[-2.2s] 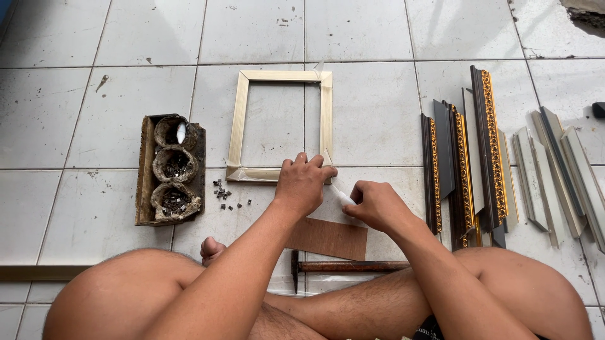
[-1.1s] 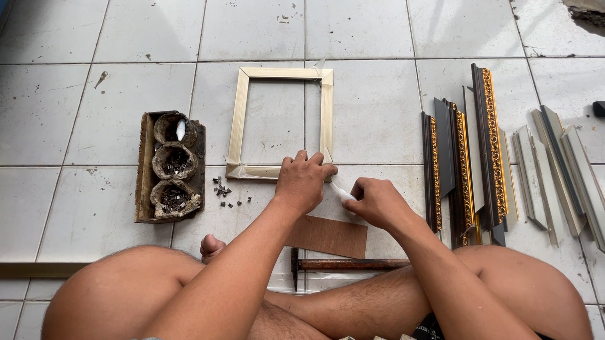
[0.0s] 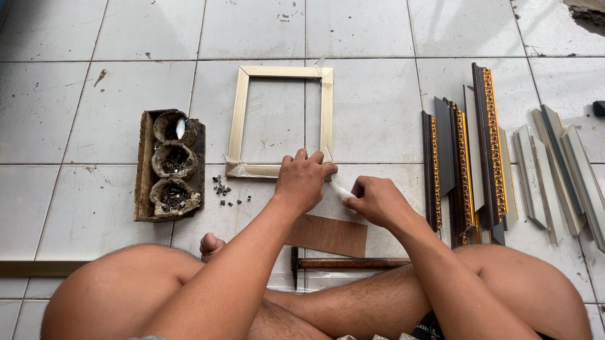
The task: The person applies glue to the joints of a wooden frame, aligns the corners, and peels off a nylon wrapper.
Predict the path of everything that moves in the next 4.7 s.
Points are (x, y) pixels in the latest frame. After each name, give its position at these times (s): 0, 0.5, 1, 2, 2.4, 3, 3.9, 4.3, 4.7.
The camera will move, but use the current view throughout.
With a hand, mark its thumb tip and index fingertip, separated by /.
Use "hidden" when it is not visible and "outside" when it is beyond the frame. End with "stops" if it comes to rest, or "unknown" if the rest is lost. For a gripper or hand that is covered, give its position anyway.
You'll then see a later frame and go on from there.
small white glue bottle: (344, 194) (344, 193) (345, 193) (374, 176) (378, 178) (373, 179) stops
left hand: (317, 175)/(332, 172) (317, 175)/(332, 172) (317, 176)/(332, 171) (321, 179)/(335, 175) (321, 180)/(335, 176) (322, 180)/(335, 176) (321, 183)/(335, 178) (325, 186)/(334, 180) (330, 189)/(332, 183)
right hand: (349, 202)/(357, 200) (349, 201)/(357, 199) (349, 201)/(357, 200) (375, 189)/(374, 173) (378, 187)/(388, 173) (345, 211)/(337, 189) (340, 219)/(337, 197) (345, 217)/(351, 220) (344, 218)/(353, 225)

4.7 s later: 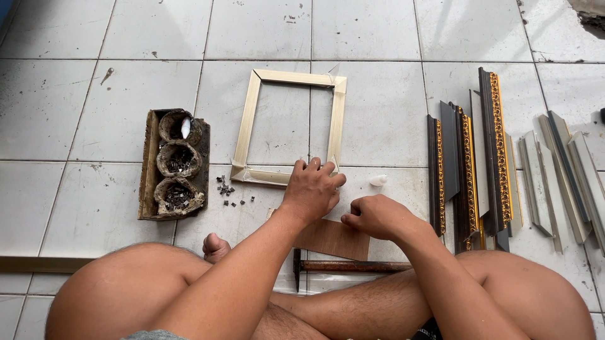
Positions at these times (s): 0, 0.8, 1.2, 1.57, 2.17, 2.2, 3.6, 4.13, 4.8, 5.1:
light wooden picture frame: (290, 129) (291, 129) (290, 129) (290, 129) (294, 128) (294, 127) (314, 129) (332, 124) stops
left hand: (335, 190)/(337, 184) (338, 191)/(338, 180) (334, 193)/(338, 181) (336, 191)/(337, 179) (303, 185)/(314, 172) (304, 183)/(315, 172) (309, 207)/(317, 182) (312, 225)/(311, 202) (315, 218)/(313, 195) (331, 215)/(328, 190)
right hand: (349, 219)/(358, 226) (349, 219)/(358, 225) (349, 219)/(358, 225) (349, 218)/(358, 226) (348, 218)/(359, 227) (349, 218)/(360, 227) (355, 216)/(363, 226) (379, 222)/(380, 221) (378, 217)/(379, 216) (381, 215)/(381, 212)

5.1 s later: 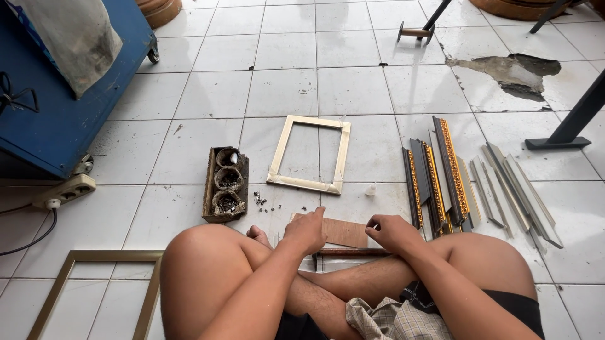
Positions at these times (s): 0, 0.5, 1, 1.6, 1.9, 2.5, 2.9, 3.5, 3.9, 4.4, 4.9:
light wooden picture frame: (310, 153) (310, 153) (306, 146) (324, 145) (325, 147) (326, 151) (332, 151) (347, 153) (342, 154) (336, 156) (330, 169)
small white glue bottle: (371, 190) (371, 190) (371, 190) (384, 190) (383, 190) (382, 190) (385, 186) (381, 186) (388, 182) (389, 181) (380, 192)
left hand: (322, 233)/(319, 210) (330, 212)/(323, 193) (321, 211)/(312, 180) (318, 205)/(307, 189) (319, 213)/(317, 193) (305, 207)/(294, 175) (296, 204)/(295, 178) (318, 212)/(309, 185) (302, 206)/(301, 185) (293, 193)/(279, 166) (291, 185)/(269, 164)
right hand: (368, 230)/(369, 228) (372, 204)/(387, 223) (378, 208)/(393, 173) (375, 194)/(373, 187) (375, 195)/(372, 186) (377, 195)/(375, 186) (379, 188)/(375, 180) (375, 189)/(370, 180) (382, 184)/(378, 177) (383, 184)/(380, 177) (376, 194)/(380, 189)

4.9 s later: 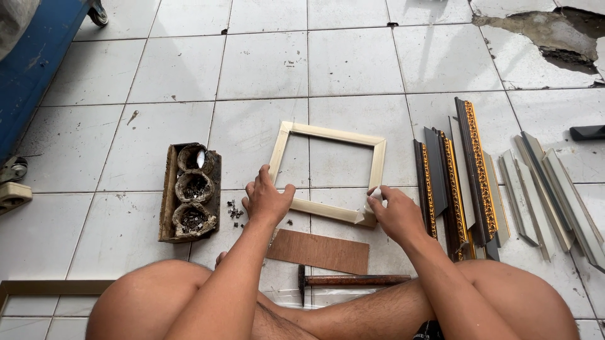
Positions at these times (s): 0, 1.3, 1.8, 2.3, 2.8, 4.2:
light wooden picture frame: (325, 172) (322, 153) (305, 164) (314, 160) (312, 156) (309, 157)
small white glue bottle: (375, 196) (381, 171) (358, 221) (389, 207) (380, 199) (380, 199)
left hand: (289, 189)/(268, 168) (322, 212)/(328, 207) (288, 208)/(295, 204) (326, 221)/(330, 209) (327, 218)/(335, 201) (320, 214)/(330, 206)
right hand: (372, 199)/(375, 195) (374, 174)/(380, 172) (351, 227)/(356, 217) (387, 211)/(386, 197) (391, 220)/(395, 212) (339, 214)/(337, 214)

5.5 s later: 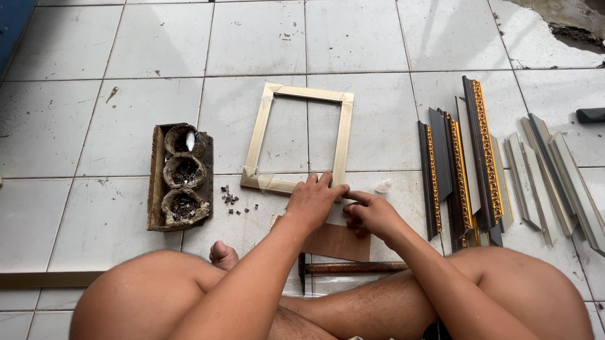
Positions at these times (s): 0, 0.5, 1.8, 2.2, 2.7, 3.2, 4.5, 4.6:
left hand: (330, 194)/(344, 190) (328, 196)/(341, 193) (325, 200)/(340, 196) (334, 202)/(335, 190) (327, 189)/(328, 190) (314, 177)/(314, 177) (317, 190)/(326, 190) (325, 190)/(324, 187)
right hand: (348, 211)/(342, 198) (342, 201)/(347, 196) (340, 199)/(352, 192) (346, 200)/(351, 189) (344, 203)/(347, 191) (345, 209)/(336, 202) (341, 203)/(338, 185) (342, 201)/(344, 186)

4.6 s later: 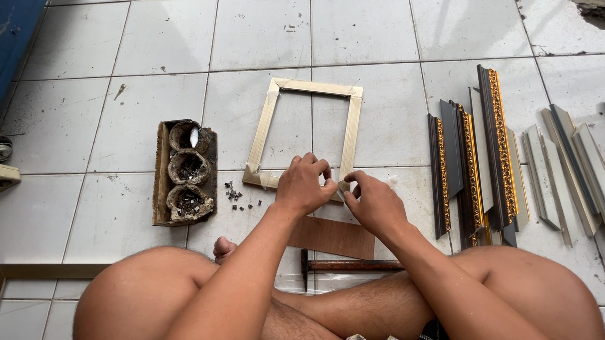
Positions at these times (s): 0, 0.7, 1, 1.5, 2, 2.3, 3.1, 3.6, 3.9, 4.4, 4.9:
light wooden picture frame: (305, 138) (305, 135) (304, 134) (305, 134) (303, 133) (303, 132) (303, 131) (303, 132) (302, 131) (300, 131) (298, 126)
left hand: (331, 183)/(329, 180) (330, 195)/(330, 184) (329, 194)/(330, 183) (328, 193)/(328, 186) (328, 192)/(327, 184) (328, 192)/(327, 184) (331, 191)/(330, 182) (328, 189)/(330, 180) (333, 185)/(345, 177) (332, 183)/(342, 184) (329, 180)/(339, 180)
right hand: (348, 195)/(350, 179) (353, 192)/(353, 182) (353, 193)/(352, 184) (355, 192)/(346, 182) (355, 197)/(345, 183) (353, 194)/(343, 183) (355, 197)/(343, 186) (353, 199)/(343, 187) (351, 202)/(343, 188) (360, 183)/(356, 175) (398, 195)/(399, 169)

